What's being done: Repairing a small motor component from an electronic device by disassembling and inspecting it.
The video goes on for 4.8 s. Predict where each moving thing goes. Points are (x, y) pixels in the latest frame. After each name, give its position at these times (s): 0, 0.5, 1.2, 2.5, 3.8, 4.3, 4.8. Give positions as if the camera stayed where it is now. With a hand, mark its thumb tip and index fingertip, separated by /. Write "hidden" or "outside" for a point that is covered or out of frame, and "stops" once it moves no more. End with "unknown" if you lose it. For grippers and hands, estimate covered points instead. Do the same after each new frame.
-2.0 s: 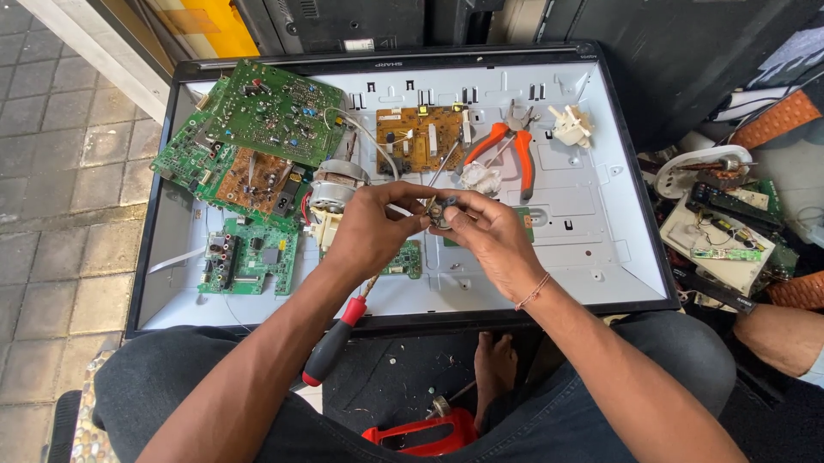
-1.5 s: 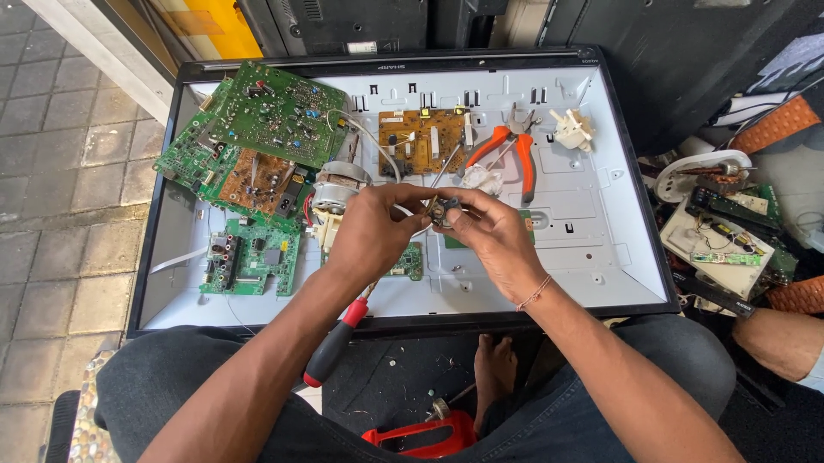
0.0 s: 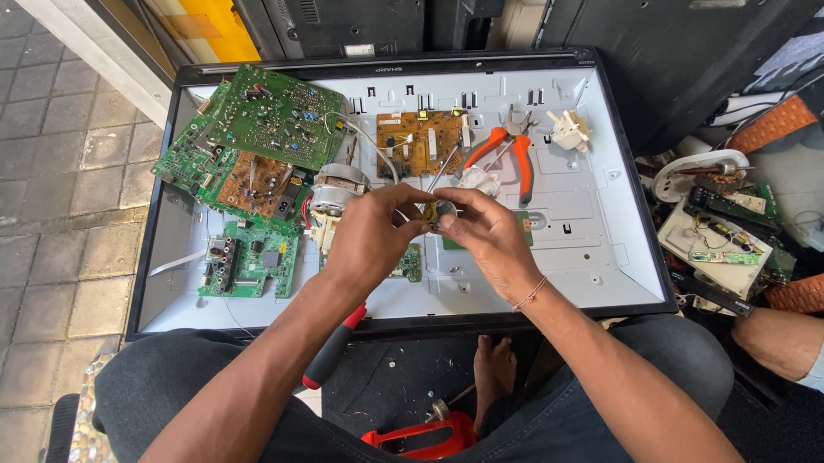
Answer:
small yellowish round motor cap: (430, 212) (433, 210) (441, 206) (442, 210) (439, 213) (444, 213) (446, 216)
left hand: (425, 230)/(433, 199) (422, 230)/(430, 209) (434, 217)/(440, 197) stops

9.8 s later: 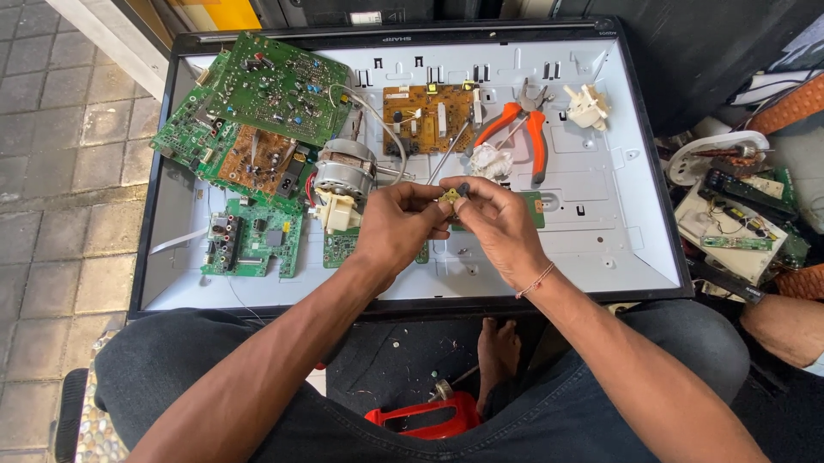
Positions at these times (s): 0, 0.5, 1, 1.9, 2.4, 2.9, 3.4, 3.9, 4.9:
small round metal motor: (457, 201) (462, 196) (465, 194) (463, 197) (463, 198) (464, 201) (465, 194) (456, 188) (473, 185)
small yellowish round motor cap: (451, 197) (454, 196) (459, 198) (467, 203) (468, 206) (467, 207) (465, 206) (451, 183) (456, 188)
left hand: (448, 207)/(442, 197) (451, 203)/(444, 188) (453, 201)/(442, 179) (458, 206)/(442, 187) (458, 205)/(442, 186) (456, 207)/(440, 189) (457, 206)/(446, 189) (443, 187)/(439, 178) (463, 199)/(461, 169)
right hand: (453, 204)/(444, 183) (453, 203)/(445, 174) (476, 190)/(449, 171) (473, 191)/(444, 172) (472, 192)/(443, 168) (474, 194)/(443, 168) (472, 196)/(454, 158) (466, 188)/(456, 158) (469, 200)/(463, 175)

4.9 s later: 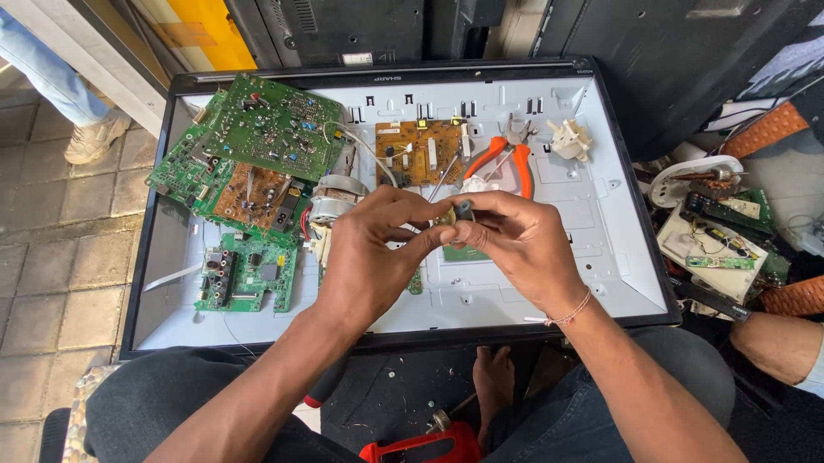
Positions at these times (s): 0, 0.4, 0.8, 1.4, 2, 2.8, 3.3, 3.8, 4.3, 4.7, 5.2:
small round metal motor: (461, 215) (455, 228) (460, 242) (464, 239) (464, 236) (462, 232) (458, 231) (457, 231) stops
small yellowish round motor cap: (444, 219) (440, 228) (449, 237) (451, 233) (452, 230) (449, 226) (444, 226) (443, 227) (442, 229) (435, 214) (430, 207)
left hand: (451, 230)/(449, 201) (447, 242)/(441, 211) (449, 253)/(453, 231) (453, 250)/(456, 221) (445, 246)/(456, 218) (448, 246)/(445, 215) (448, 241)/(443, 213) (443, 244)/(443, 206) (437, 245)/(442, 208) (434, 240)/(437, 206) (424, 217)/(433, 200)
right hand: (458, 229)/(451, 205) (461, 227)/(450, 214) (462, 231)/(455, 222) (467, 223)/(458, 217) (470, 217)/(459, 212) (465, 215)/(453, 211) (459, 218)/(449, 208) (460, 216)/(446, 208) (458, 219)/(443, 206) (463, 215)/(448, 202) (468, 214)/(452, 200)

